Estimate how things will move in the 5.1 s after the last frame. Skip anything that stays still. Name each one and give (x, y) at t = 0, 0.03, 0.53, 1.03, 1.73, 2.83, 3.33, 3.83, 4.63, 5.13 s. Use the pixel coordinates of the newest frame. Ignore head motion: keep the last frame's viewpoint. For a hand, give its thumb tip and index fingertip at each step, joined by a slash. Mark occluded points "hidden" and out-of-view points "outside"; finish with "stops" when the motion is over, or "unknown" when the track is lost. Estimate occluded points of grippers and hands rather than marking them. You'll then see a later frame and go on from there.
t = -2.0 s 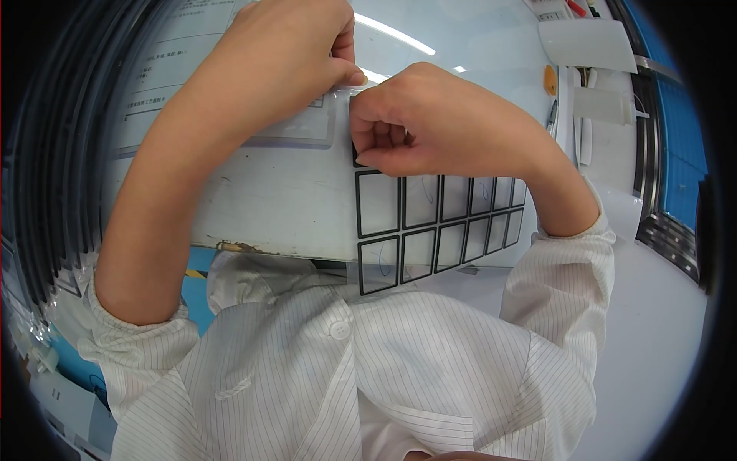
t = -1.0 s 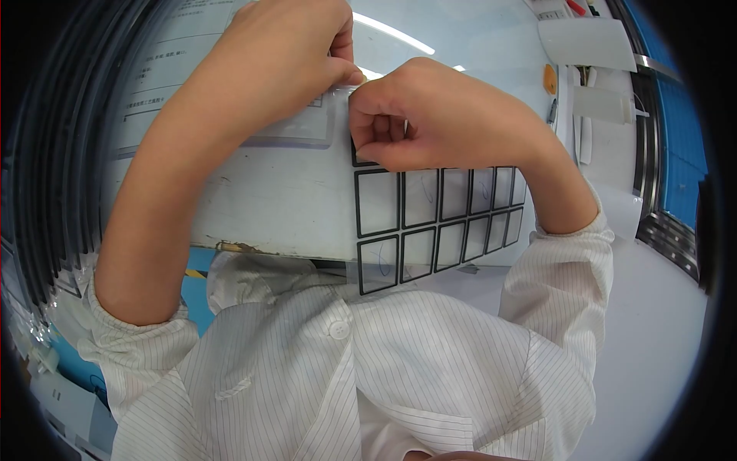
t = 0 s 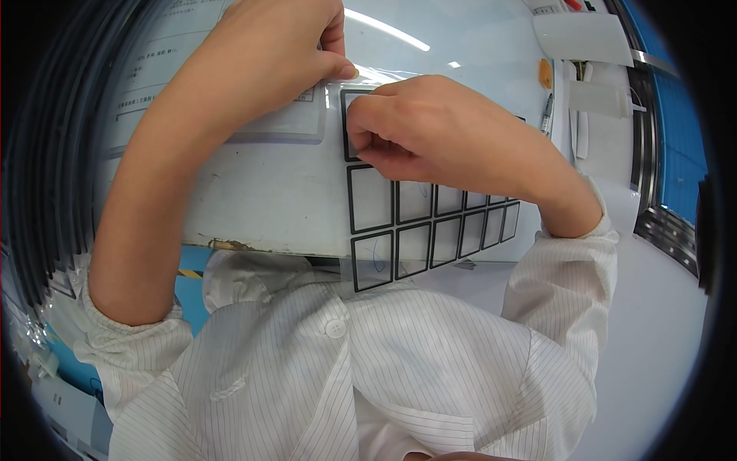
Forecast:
left hand: (374, 87)/(358, 55) (361, 76)/(343, 54) (344, 68)/(326, 54) (354, 76)/(336, 59) (346, 73)/(326, 61) (379, 85)/(363, 57) (326, 70)/(311, 56) stops
right hand: (384, 150)/(386, 140) (387, 150)/(388, 141) (384, 151)/(386, 142) (372, 153)/(378, 140) (370, 151)/(377, 142) (364, 154)/(373, 144) (357, 119)/(360, 100) (355, 117)/(359, 100) stops

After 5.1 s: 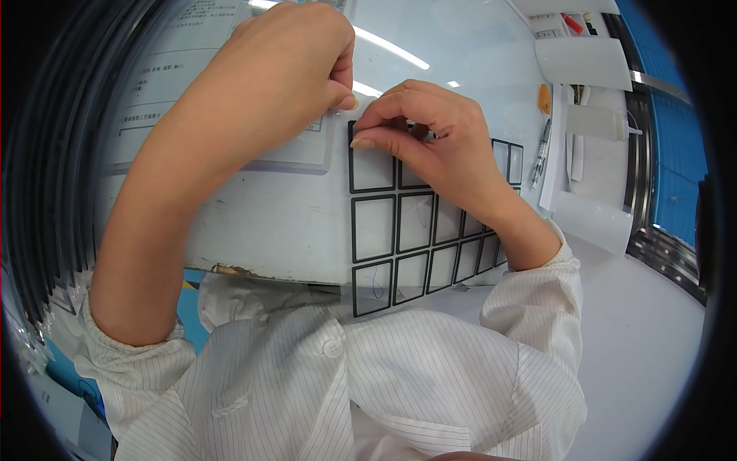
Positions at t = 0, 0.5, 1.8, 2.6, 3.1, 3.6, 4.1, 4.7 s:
left hand: (342, 93)/(324, 81) (341, 95)/(324, 81) (338, 93)/(322, 80) (338, 95)/(321, 82) (321, 96)/(310, 83) (326, 94)/(312, 83) (327, 97)/(312, 89) (333, 100)/(318, 89)
right hand: (362, 139)/(366, 127) (359, 143)/(367, 127) (356, 143)/(362, 129) (390, 116)/(396, 103) (388, 150)/(396, 128) (380, 143)/(389, 133) stops

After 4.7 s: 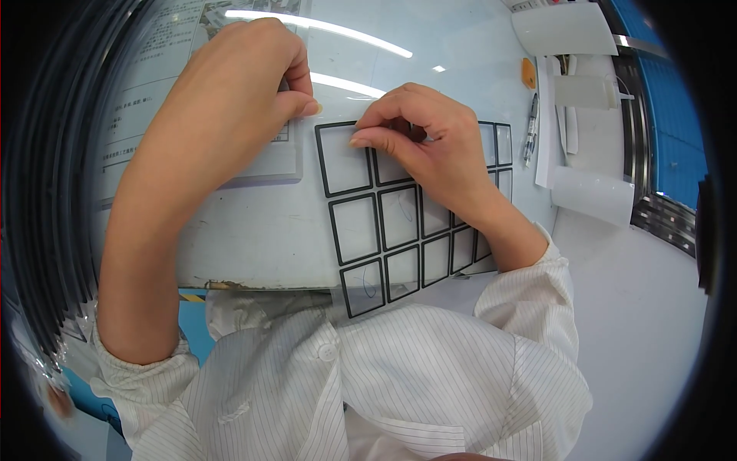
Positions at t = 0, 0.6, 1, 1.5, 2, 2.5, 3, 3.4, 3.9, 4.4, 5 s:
clear film sheet with a grid of black rectangular frames: (449, 205) (448, 204) (453, 202) (459, 201) (462, 200) (459, 208) (471, 195) (474, 192) (477, 191) (458, 207) (455, 206)
left hand: (304, 103)/(288, 94) (303, 103)/(286, 94) (288, 101)/(274, 91) (312, 101)/(298, 89) (354, 89)/(338, 90) (386, 121)/(371, 124) (354, 114)/(342, 120) (357, 114)/(342, 120) (358, 103)/(346, 117) (374, 98)/(358, 136) (376, 117)/(356, 136)
right hand: (358, 140)/(367, 127) (357, 139)/(366, 128) (416, 87)/(407, 81) (443, 94)/(432, 80) (429, 102)/(425, 93) (426, 98)/(421, 102) (463, 68)/(443, 60) (485, 74)/(465, 69) (462, 91)/(444, 80) (448, 108)/(432, 98) (450, 106)/(436, 94)

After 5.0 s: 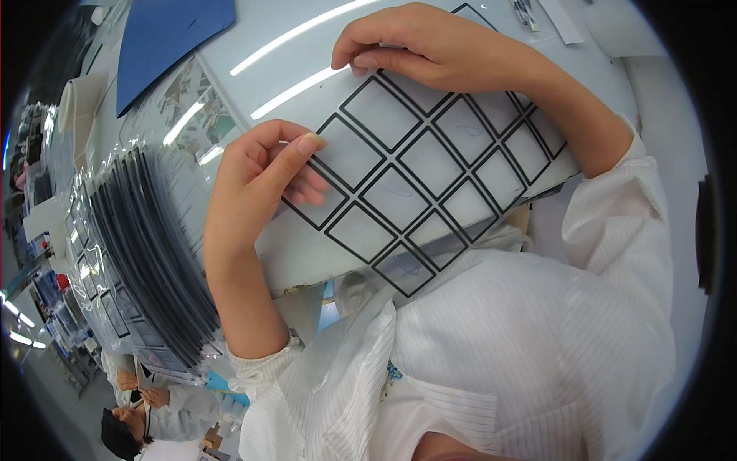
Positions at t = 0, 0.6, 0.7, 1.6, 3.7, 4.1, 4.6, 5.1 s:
clear film sheet with a grid of black rectangular frames: (449, 145) (446, 148) (446, 148) (453, 127) (434, 116) stops
left hand: (308, 134)/(320, 149) (308, 137)/(315, 153) (307, 137)/(315, 155) (301, 131)/(307, 156) (309, 132)/(283, 140) stops
right hand: (361, 67)/(350, 64) (365, 60)/(354, 59) (364, 59)/(353, 60) (380, 38)/(365, 40) (350, 132)/(346, 119) stops

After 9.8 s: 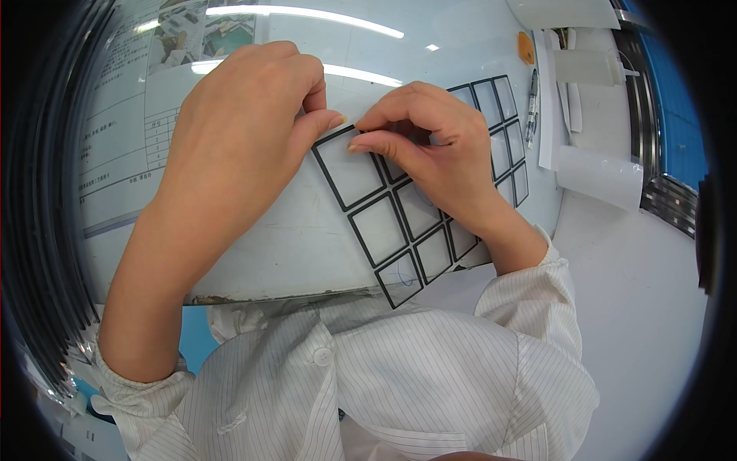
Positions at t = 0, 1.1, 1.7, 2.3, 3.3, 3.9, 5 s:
clear film sheet with a grid of black rectangular frames: (463, 181) (462, 181) (463, 184) (439, 187) (363, 195) (374, 224) (378, 223)
right hand: (360, 144)/(368, 129) (359, 141)/(367, 131) (359, 141)/(366, 128) (413, 91)/(395, 64) (485, 98)/(476, 88) (457, 136)/(464, 114) (459, 126)/(468, 117)

